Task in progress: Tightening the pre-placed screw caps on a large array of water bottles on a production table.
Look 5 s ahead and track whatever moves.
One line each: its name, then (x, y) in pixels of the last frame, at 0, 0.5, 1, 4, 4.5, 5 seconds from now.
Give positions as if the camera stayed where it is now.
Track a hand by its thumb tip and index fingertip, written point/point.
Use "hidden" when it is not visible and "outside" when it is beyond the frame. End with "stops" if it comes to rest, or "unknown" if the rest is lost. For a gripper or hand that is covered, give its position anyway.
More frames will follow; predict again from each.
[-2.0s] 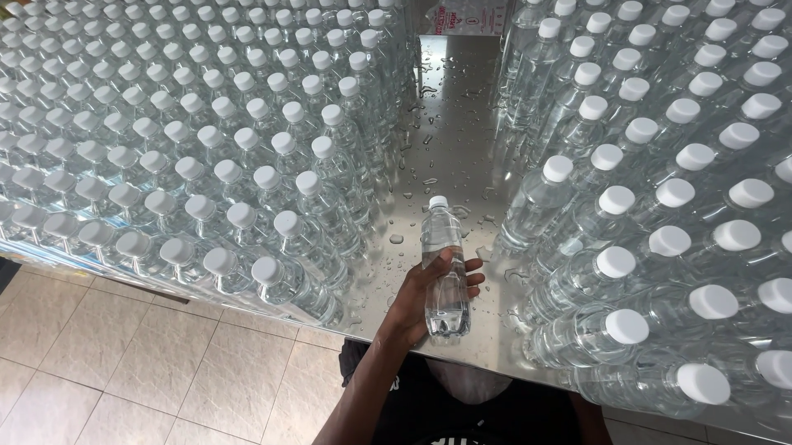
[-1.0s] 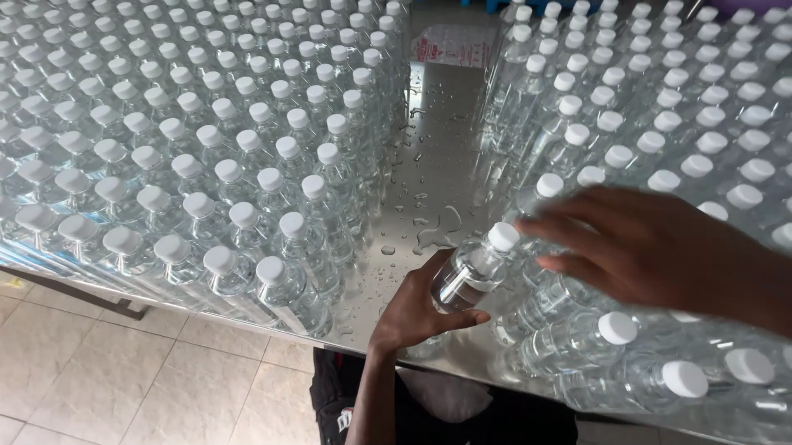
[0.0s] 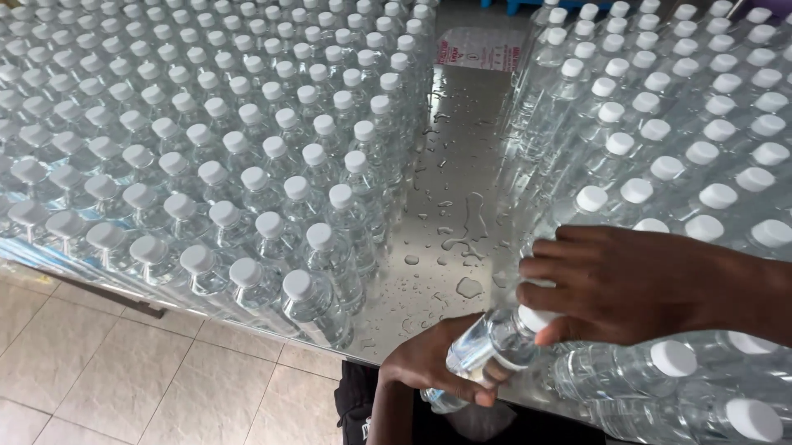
clear water bottle with white cap: (485, 352) (486, 379) (537, 389) (452, 22) stops
clear water bottle with white cap: hidden hidden hidden (526, 53) (505, 95) (487, 239)
left hand: (488, 401)/(508, 342) (473, 430)/(516, 404) (502, 421)/(565, 366) (405, 314)/(403, 314) (452, 279)/(441, 250) (516, 286)/(486, 234)
right hand: (539, 340)/(543, 305) (533, 379)/(530, 324) (549, 336)/(573, 338) (535, 33)/(563, 42) (502, 80)/(506, 59) (494, 196)/(485, 192)

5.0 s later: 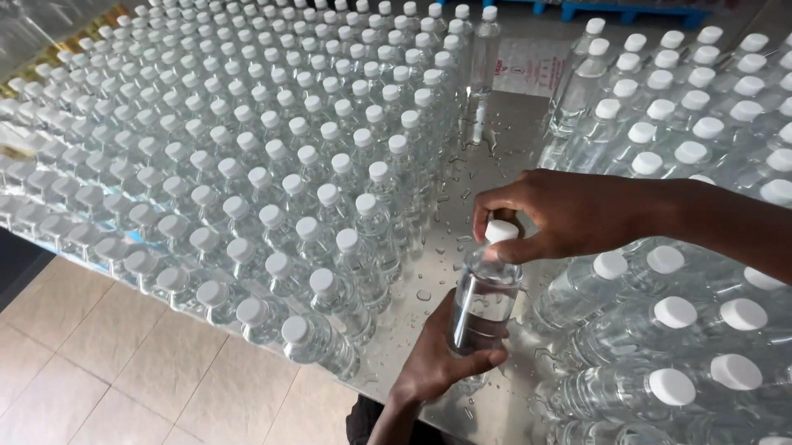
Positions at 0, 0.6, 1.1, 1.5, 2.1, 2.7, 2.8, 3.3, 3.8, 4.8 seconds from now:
clear water bottle with white cap: (484, 297) (479, 312) (469, 303) (483, 323) (486, 333) (492, 397) (511, 404) (493, 338) (496, 292) (490, 67)
left hand: (505, 353)/(488, 286) (493, 371)/(487, 309) (481, 356)/(466, 293) (495, 373)/(477, 297) (488, 393)/(490, 329) (451, 440)/(499, 413) (457, 435)/(510, 402) (489, 407)/(480, 330) (474, 347)/(451, 284) (439, 364)/(423, 339)
right hand: (492, 256)/(487, 247) (492, 264)/(526, 262) (507, 268)/(488, 242) (500, 259)/(560, 265) (502, 282)/(555, 285) (534, 427)/(530, 351) (533, 412)/(541, 363) (526, 269)/(554, 287) (498, 237)/(528, 246) (491, 29)/(511, 15)

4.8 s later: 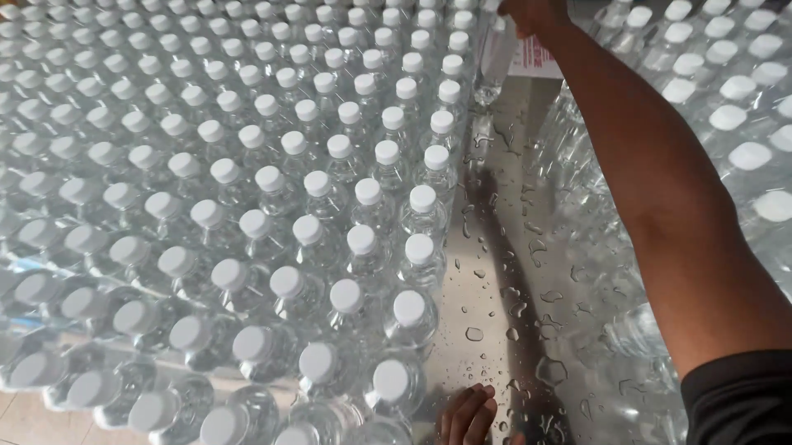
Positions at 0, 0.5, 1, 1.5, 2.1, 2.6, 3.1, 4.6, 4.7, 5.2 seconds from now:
clear water bottle with white cap: (605, 79) (605, 79) (605, 79) (582, 93) outside (590, 415) (579, 413) outside outside outside
left hand: (520, 433)/(492, 401) (482, 400)/(484, 402) (508, 413)/(489, 395) (521, 436)/(509, 416) outside/(635, 407) (587, 387)/(605, 373) (583, 389)/(600, 369) outside outside outside
right hand: (495, 10)/outside (486, 2)/outside outside (581, 49)/(602, 23) (673, 424)/(636, 394) (604, 314)/(593, 286) (605, 306)/(594, 287) outside outside outside

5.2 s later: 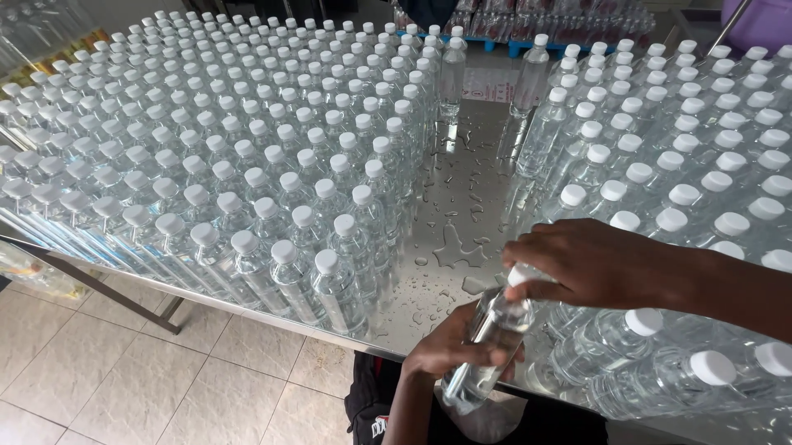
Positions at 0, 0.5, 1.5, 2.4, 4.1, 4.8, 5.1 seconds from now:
clear water bottle with white cap: (490, 344) (491, 373) (498, 313) (467, 123) (449, 88) stops
clear water bottle with white cap: (530, 78) (530, 78) (530, 78) (530, 78) (530, 78) (535, 89) (505, 100)
left hand: (503, 362)/(522, 328) (481, 395)/(535, 372) (510, 342)/(486, 288) (448, 268)/(431, 244) (481, 299)/(483, 281) unknown
right hand: (514, 297)/(525, 279) (517, 338)/(552, 322) (508, 262)/(535, 276) (460, 93)/(476, 83) (562, 47)/(569, 42) (526, 60)/(541, 55) (501, 76)/(509, 58)

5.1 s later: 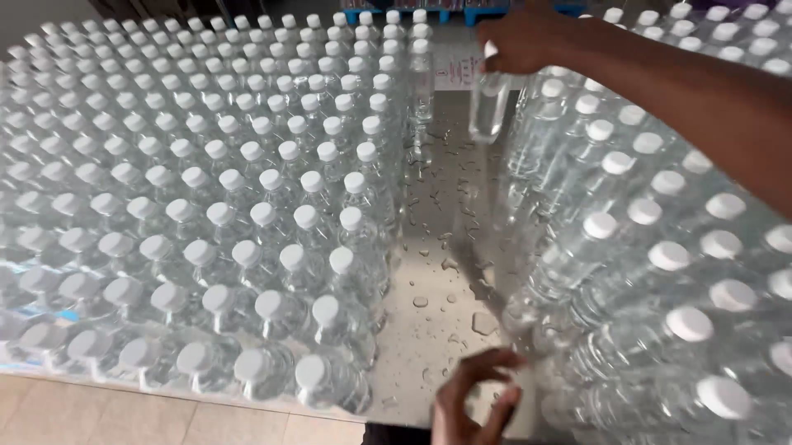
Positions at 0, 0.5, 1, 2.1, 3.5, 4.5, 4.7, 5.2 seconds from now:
clear water bottle with white cap: (490, 99) (513, 400) (493, 351) (491, 353) (449, 372) (509, 410) (495, 396) (498, 375)
left hand: (517, 388)/(508, 356) outside/(538, 359) (490, 339)/(500, 331) (523, 408)/(477, 339) (420, 383)/(489, 374) (474, 413)/outside (462, 388)/(548, 404) (545, 414)/(520, 374)
right hand: (482, 71)/(488, 47) (495, 308)/(481, 298) (487, 265)/(481, 242) (486, 281)/(547, 278) (492, 306)/(479, 290) (507, 321)/(538, 318) (492, 288)/(532, 289) (496, 284)/(539, 280)

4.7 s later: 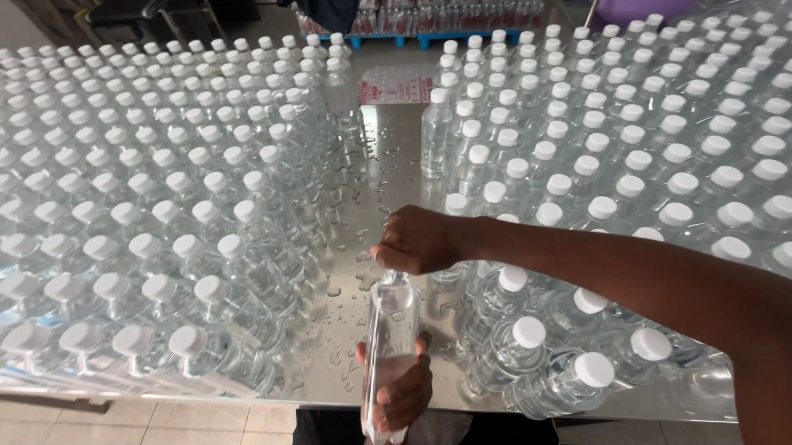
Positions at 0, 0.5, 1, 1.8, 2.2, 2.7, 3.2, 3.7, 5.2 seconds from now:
clear water bottle with white cap: (391, 352) (397, 335) (397, 292) (351, 159) (352, 114) (342, 117) stops
clear water bottle with white cap: (448, 253) (448, 253) (448, 253) (448, 253) (448, 253) (448, 253) (449, 248) (419, 292) (396, 316)
left hand: (359, 345)/(422, 346) (419, 355)/(410, 331) (404, 330)/(363, 284) (378, 310)/(312, 278) (383, 310)/(342, 272) (396, 321)/(353, 277) (418, 339)/(371, 287) (444, 353)/(426, 280) (409, 345)/(420, 312)
right hand: (380, 256)/(414, 255) (390, 256)/(421, 248) (389, 237)/(426, 246) (335, 134)/(345, 124) (339, 88)/(353, 79) (365, 95)/(372, 88) (448, 226)/(457, 212) (408, 243)/(399, 248) (402, 244)/(403, 239)

